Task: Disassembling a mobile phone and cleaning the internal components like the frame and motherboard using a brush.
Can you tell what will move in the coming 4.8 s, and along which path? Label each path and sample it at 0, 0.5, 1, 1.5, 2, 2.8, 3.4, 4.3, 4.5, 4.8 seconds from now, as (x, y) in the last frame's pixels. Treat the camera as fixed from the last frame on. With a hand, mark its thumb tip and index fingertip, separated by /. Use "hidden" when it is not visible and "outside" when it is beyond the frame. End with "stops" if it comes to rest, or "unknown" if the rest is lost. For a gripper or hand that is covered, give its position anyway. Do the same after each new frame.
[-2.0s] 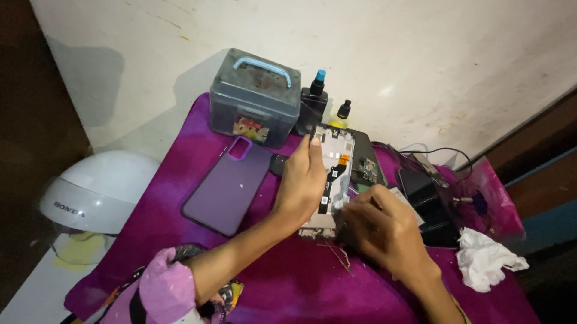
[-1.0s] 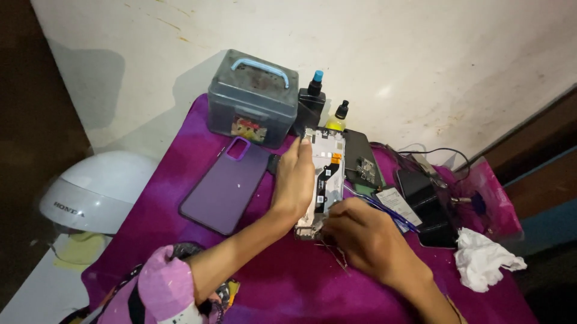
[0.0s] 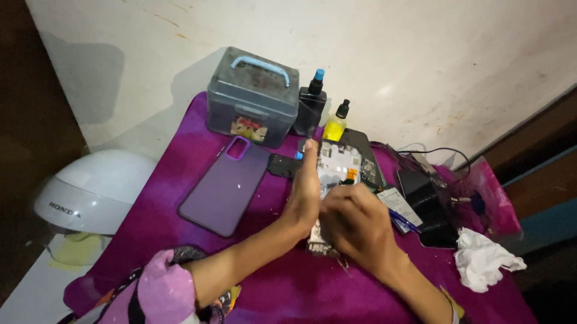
silver phone frame with flex cable: (335, 189) (335, 201) (319, 184) (319, 184) (319, 184) (335, 188) (338, 188) (334, 182) (332, 178) (326, 174)
blue-handled toothbrush: (398, 219) (398, 219) (398, 219) (375, 200) (394, 190) (390, 200) (391, 199) (395, 223) (392, 222) (388, 215)
small white tissue wad: hidden (350, 179) (408, 173) hidden hidden hidden hidden (387, 195) stops
left hand: (308, 144)/(316, 143) (327, 148)/(341, 158) (349, 172)/(317, 145) (351, 169)/(307, 140) (340, 174)/(316, 146) (363, 217)/(356, 166) (361, 223)/(358, 158) (356, 220)/(355, 157) (355, 214)/(345, 152) (356, 206)/(335, 146)
right hand: (328, 214)/(323, 204) (349, 177)/(349, 179) (413, 178)/(413, 172) (375, 208)/(374, 192) (394, 196)/(390, 180) (356, 228)/(359, 207) (358, 227)/(361, 209) (375, 225)/(394, 221) (377, 221)/(394, 219) (370, 216)/(387, 215)

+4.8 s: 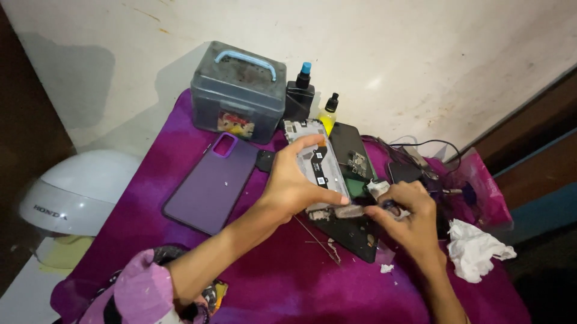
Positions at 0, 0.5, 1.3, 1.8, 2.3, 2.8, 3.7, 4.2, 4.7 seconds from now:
silver phone frame with flex cable: (316, 169) (315, 169) (318, 170) (320, 174) (317, 169) (301, 147) (311, 162) stops
blue-handled toothbrush: (377, 209) (372, 207) (376, 209) (365, 214) (397, 195) (331, 257) (315, 257) stops
small white tissue wad: (378, 188) (378, 188) (378, 188) (378, 188) (378, 188) (378, 188) (375, 188) (340, 204) (345, 203)
left hand: (346, 200)/(324, 140) (349, 199)/(320, 137) (349, 202)/(319, 137) (348, 205)/(323, 143) (345, 197)/(316, 136) (340, 169)/(298, 113) (336, 187)/(312, 126) stops
right hand: (361, 210)/(378, 209) (357, 209)/(374, 207) (363, 211)/(377, 209) (348, 220)/(369, 211) (380, 191)/(390, 194) (324, 272)/(317, 255) (375, 195)/(375, 190) (343, 214)/(336, 208) (358, 207)/(346, 204)

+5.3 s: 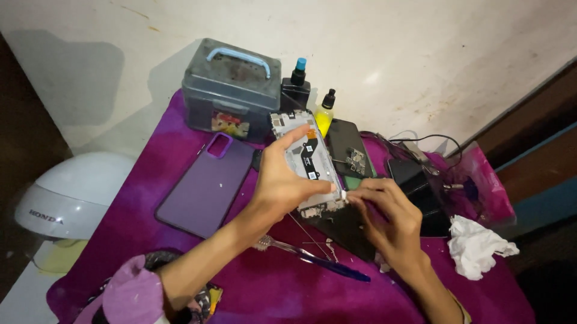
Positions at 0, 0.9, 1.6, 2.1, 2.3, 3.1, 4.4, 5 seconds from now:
small white tissue wad: (344, 194) (346, 199) (341, 200) (352, 203) (337, 211) hidden hidden (333, 203)
left hand: (333, 186)/(309, 129) (333, 190)/(318, 133) (335, 194)/(318, 137) (335, 192)/(319, 135) (334, 194)/(319, 137) (327, 188)/(308, 129) (333, 187)/(312, 124) (327, 186)/(311, 129)
right hand: (357, 203)/(350, 192) (352, 205)/(354, 202) (348, 215)/(346, 215) (359, 206)/(357, 203) (343, 219)/(341, 217) (349, 225)/(340, 210) (344, 213)/(337, 203) (336, 218)/(334, 210)

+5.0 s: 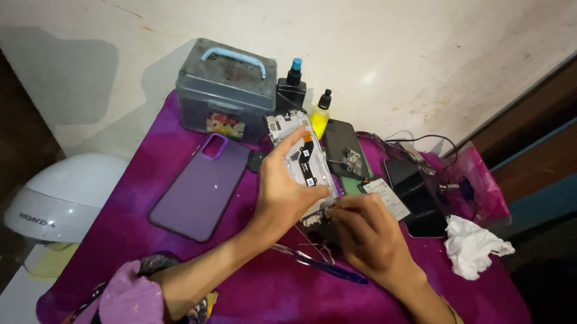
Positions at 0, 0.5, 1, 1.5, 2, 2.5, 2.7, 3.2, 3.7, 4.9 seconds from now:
silver phone frame with flex cable: (302, 167) (302, 165) (314, 168) (321, 174) (324, 187) (330, 191) (331, 193) (333, 195) (334, 197) (322, 180)
small white tissue wad: (330, 203) (333, 208) (342, 199) (350, 191) (359, 181) (352, 170) (354, 176) (357, 171) (363, 170) (379, 182)
left hand: (324, 187)/(307, 129) (325, 186)/(301, 127) (335, 197)/(294, 108) (338, 202)/(289, 107) (339, 213)/(302, 115) (337, 223)/(325, 121) (336, 227)/(326, 123) (340, 230)/(329, 124) (343, 226)/(332, 120) (335, 200)/(307, 105)
right hand: (333, 219)/(331, 211) (345, 216)/(339, 210) (324, 240)/(314, 227) (317, 240)/(311, 232) (372, 181)/(367, 186) (350, 173)/(352, 165) (349, 180)/(352, 171) (349, 182)/(355, 170) (357, 180)/(361, 170) (375, 179)/(369, 170)

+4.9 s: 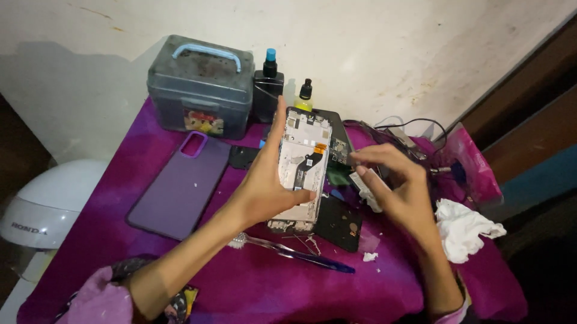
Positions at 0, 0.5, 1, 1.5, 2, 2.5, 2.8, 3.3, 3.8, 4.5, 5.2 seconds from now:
silver phone frame with flex cable: (301, 171) (299, 167) (277, 152) (282, 156) (284, 161) (285, 165) (287, 166) (298, 174) (304, 185) (302, 181) (278, 157)
small white tissue wad: (362, 170) (362, 182) (374, 202) stops
phone motherboard: (339, 150) (339, 150) (339, 150) (339, 150) (339, 150) (348, 150) (356, 149) (357, 134) (330, 136) (355, 122) (372, 121)
left hand: (316, 191)/(280, 96) (312, 181)/(273, 93) (295, 162)/(245, 77) (292, 173)/(257, 85) (295, 179)/(266, 90) (297, 182)/(271, 95) (300, 185)/(270, 98) (309, 176)/(292, 118) (312, 158)/(303, 125) (305, 160)/(309, 130) (299, 135)/(292, 132)
right hand: (357, 167)/(351, 158) (352, 186)/(325, 187) (392, 164)/(375, 157) (351, 166)/(353, 140) (342, 156)/(339, 137) (348, 155)/(354, 129) (357, 144)/(360, 123) (367, 137)/(368, 113) (346, 137)/(358, 121) (370, 127)/(379, 116) (385, 128)/(394, 120)

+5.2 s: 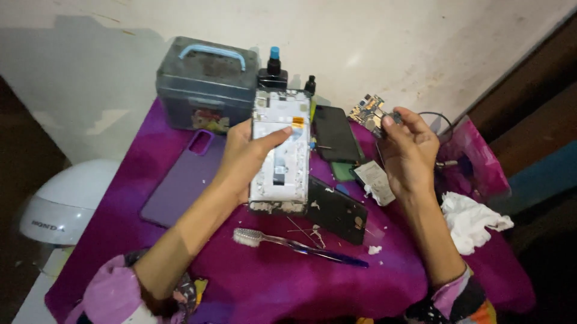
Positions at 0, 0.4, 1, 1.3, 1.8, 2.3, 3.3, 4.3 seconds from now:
silver phone frame with flex cable: (280, 151) (294, 164) (308, 176) (307, 175) (299, 167) (300, 171) (302, 186) (303, 199)
phone motherboard: (372, 114) (357, 125) (351, 135) (352, 140) (342, 141) (342, 141) (365, 167) (365, 186)
left hand: (300, 129)/(293, 127) (312, 141)/(307, 142) (326, 157)/(325, 157) (327, 155)/(327, 154) (313, 144)/(311, 144) (315, 147)/(311, 148) (325, 166)/(323, 160) (327, 183)/(329, 177)
right hand: (386, 121)/(396, 113) (366, 125)/(374, 116) (340, 142)/(349, 128) (339, 146)/(347, 130) (364, 186)/(357, 186) (354, 218)/(349, 211) (376, 177)/(377, 166) (368, 184)/(370, 165)

